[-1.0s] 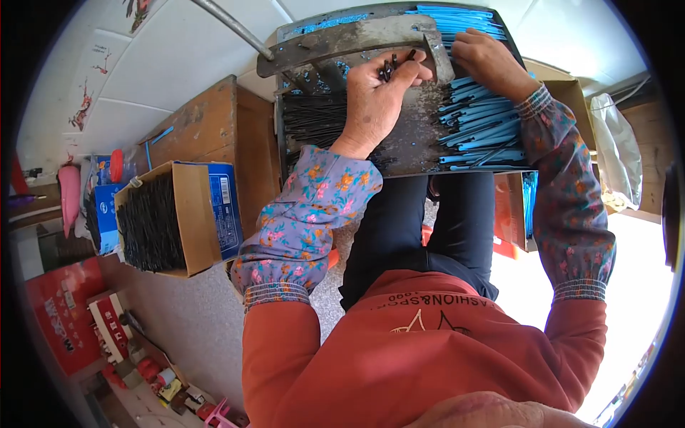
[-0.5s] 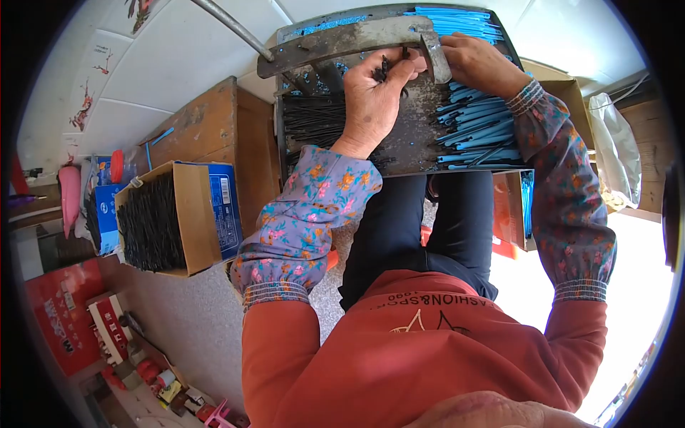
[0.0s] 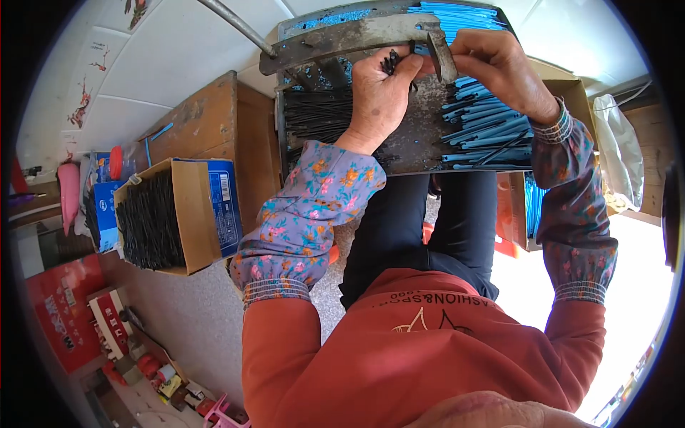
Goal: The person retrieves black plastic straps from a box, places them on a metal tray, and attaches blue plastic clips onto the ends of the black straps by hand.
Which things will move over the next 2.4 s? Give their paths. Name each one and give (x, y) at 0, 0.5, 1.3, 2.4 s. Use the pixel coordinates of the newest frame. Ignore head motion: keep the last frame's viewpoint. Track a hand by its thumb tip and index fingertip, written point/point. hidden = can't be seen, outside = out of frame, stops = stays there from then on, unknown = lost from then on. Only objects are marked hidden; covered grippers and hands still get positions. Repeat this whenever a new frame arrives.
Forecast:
left hand: (424, 62)/(425, 58) (424, 62)/(431, 63) (416, 61)/(422, 61) (422, 109)/(416, 95)
right hand: (453, 61)/(451, 63) (461, 42)/(460, 39) (452, 65)/(443, 56) (502, 97)/(500, 82)

